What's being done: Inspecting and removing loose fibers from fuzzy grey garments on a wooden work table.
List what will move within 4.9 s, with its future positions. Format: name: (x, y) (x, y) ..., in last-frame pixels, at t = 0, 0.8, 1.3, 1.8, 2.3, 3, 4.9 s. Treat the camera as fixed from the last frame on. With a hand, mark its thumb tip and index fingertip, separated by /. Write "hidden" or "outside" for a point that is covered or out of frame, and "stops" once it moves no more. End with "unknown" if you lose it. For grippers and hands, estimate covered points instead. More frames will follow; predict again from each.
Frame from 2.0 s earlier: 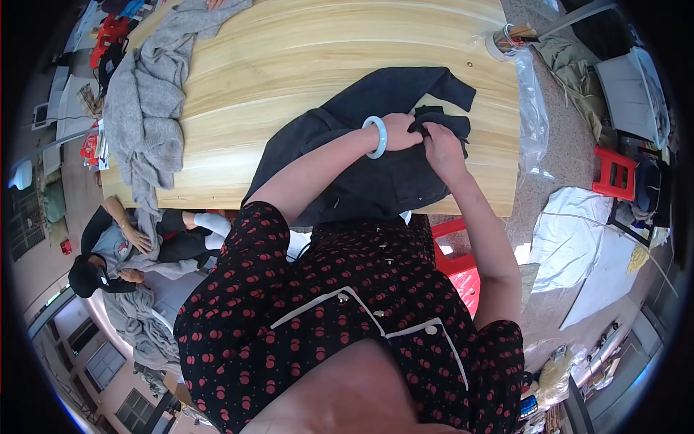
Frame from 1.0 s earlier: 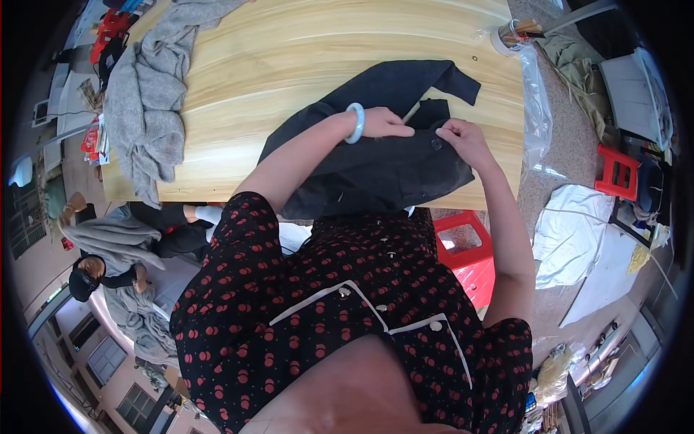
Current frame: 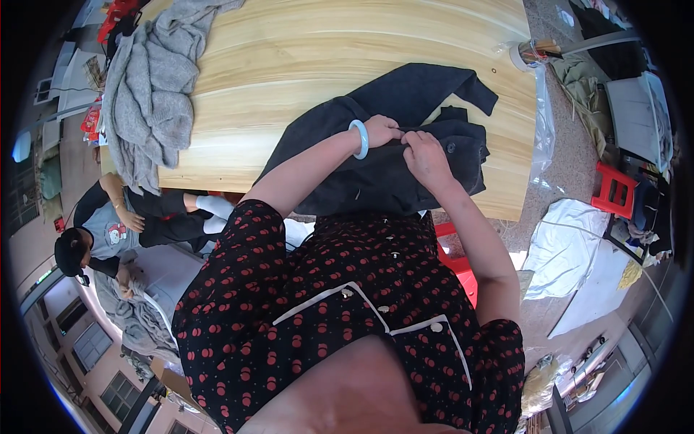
black buttoned cardigan: (380, 152) (379, 152) (380, 154) (378, 152) (377, 149) (372, 150) (213, 412)
left hand: (401, 136)/(397, 138) (403, 147)/(398, 140) (406, 153)/(406, 148) (345, 144)/(350, 138) (351, 155)/(349, 145) (365, 149)/(355, 144) outside
right hand: (411, 148)/(408, 142) (414, 147)/(417, 146) (418, 152)/(419, 145) (376, 157)/(376, 144) (369, 168)/(369, 164) (369, 147)/(373, 141) (291, 258)/(285, 243)

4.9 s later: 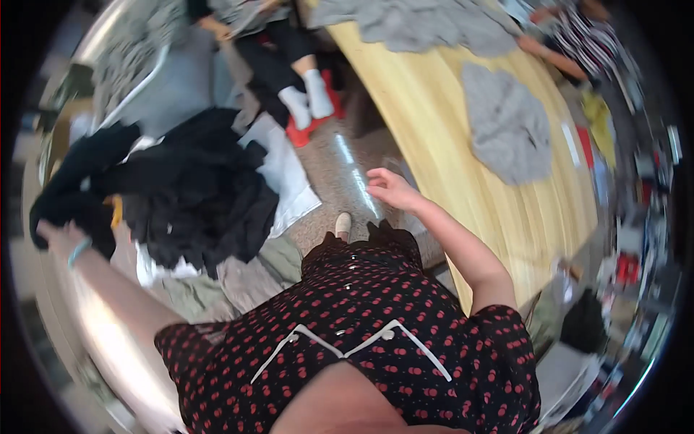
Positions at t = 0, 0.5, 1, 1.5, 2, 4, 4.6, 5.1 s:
fuzzy grey cardigan: (507, 123) (509, 126) (507, 132) (518, 137) (516, 138) (561, 226) (515, 210) (506, 200)
right hand: (369, 190)/(368, 178) (497, 181)/(500, 179) (493, 154)/(495, 150) (498, 222)/(498, 222) (502, 229)/(486, 231) (640, 243)/(645, 236) (530, 185)/(527, 180) (512, 187)/(508, 184)

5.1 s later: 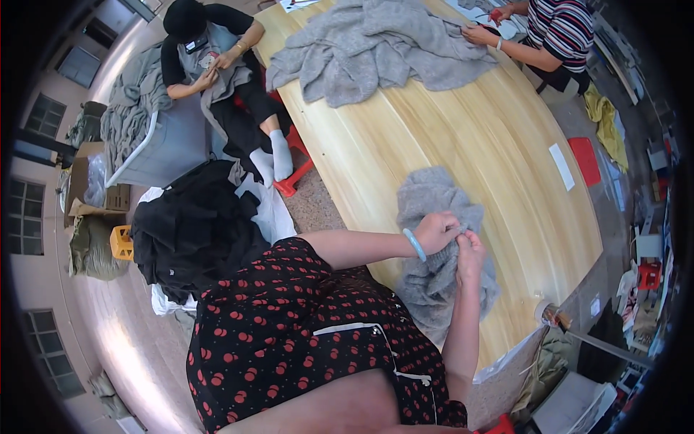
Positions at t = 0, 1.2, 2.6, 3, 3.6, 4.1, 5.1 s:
fuzzy grey cardigan: (439, 255) (443, 249) (480, 302) (476, 276) (464, 268) (462, 272) (460, 263)
left hand: (456, 231)/(453, 230) (427, 235)/(425, 232) (492, 248)/(497, 246) (480, 256)/(485, 251) (463, 243)/(468, 235) (451, 243)/(458, 237) (462, 234)/(470, 234)
right hand: (458, 235)/(455, 231) (541, 233)/(540, 212) (445, 278)/(446, 271) (479, 279)/(486, 270) (463, 250)/(468, 244) (460, 252)/(463, 245) (474, 244)/(477, 237)

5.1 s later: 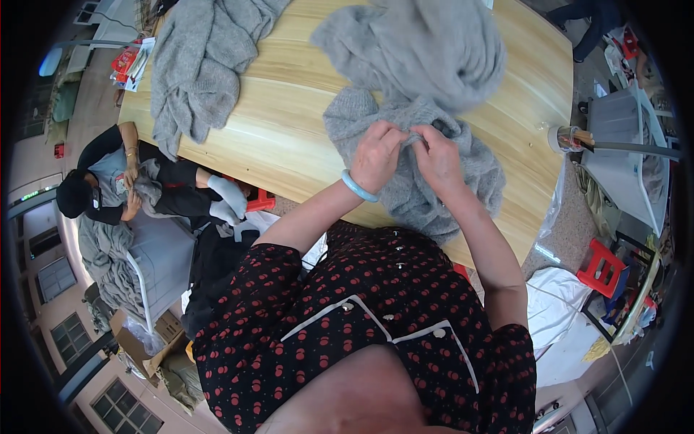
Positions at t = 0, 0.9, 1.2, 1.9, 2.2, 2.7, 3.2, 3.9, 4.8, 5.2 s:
left hand: (398, 140)/(404, 135) (400, 152)/(404, 146) (409, 143)/(414, 134) (418, 150)/(418, 152) (401, 112)/(400, 121) (426, 138)/(432, 132) (384, 166)/(381, 170) (390, 176)/(390, 174) (399, 175)/(401, 172) (398, 158)/(402, 154)
right hand: (418, 140)/(416, 130) (420, 146)/(416, 138) (428, 148)/(426, 140) (448, 137)/(449, 124) (446, 137)/(437, 134) (475, 105)/(478, 94) (469, 151)/(466, 137) (469, 153)/(466, 141) (470, 156)/(468, 144) (463, 160)/(462, 149)

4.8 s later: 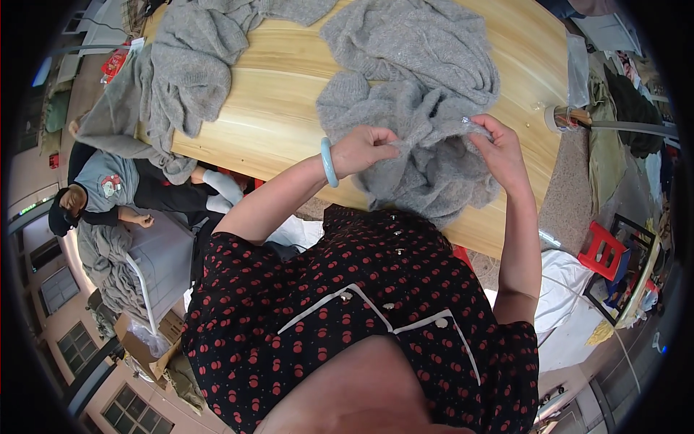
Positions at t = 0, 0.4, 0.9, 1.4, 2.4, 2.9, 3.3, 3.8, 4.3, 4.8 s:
fuzzy grey cardigan: (418, 149) (417, 149) (413, 150) (412, 151) (394, 162) (396, 161) (398, 159) (406, 159) (395, 169) (397, 165)
left hand: (397, 156)/(399, 153) (396, 138)/(399, 134) (404, 136)/(406, 132) (394, 134)/(405, 133) (371, 179)/(374, 178) (373, 170)/(365, 174) (365, 164)/(361, 157) (378, 181)/(382, 177) (406, 136)/(413, 132) (398, 125)/(403, 120)
right hand: (469, 135)/(466, 123) (462, 139)/(461, 128) (417, 149)/(417, 137) (418, 138)/(415, 130) (419, 147)/(418, 147) (417, 149)/(418, 142) (448, 148)/(451, 141) (467, 144)/(463, 132) (429, 159)/(420, 144) (438, 141)/(428, 123)

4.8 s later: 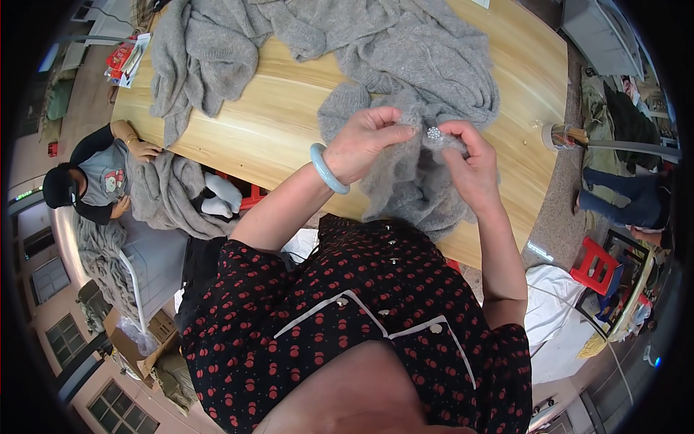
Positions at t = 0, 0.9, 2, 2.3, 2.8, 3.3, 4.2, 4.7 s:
fuzzy grey cardigan: (407, 168) (410, 165) (409, 187) (406, 183) (401, 178) (402, 180) (399, 176) (398, 174)
left hand: (410, 131)/(414, 127) (394, 141)/(397, 138) (409, 151)/(415, 148) (397, 147)/(400, 142) (383, 156)/(386, 147) (379, 149)/(387, 142) (377, 150)/(382, 147) (378, 140)/(383, 135)
right hand: (445, 148)/(437, 130) (413, 157)/(414, 144) (436, 169)/(427, 152) (427, 158)/(418, 142) (408, 155)/(400, 135) (403, 151)/(395, 136) (403, 156)/(396, 143) (399, 142)/(399, 131)

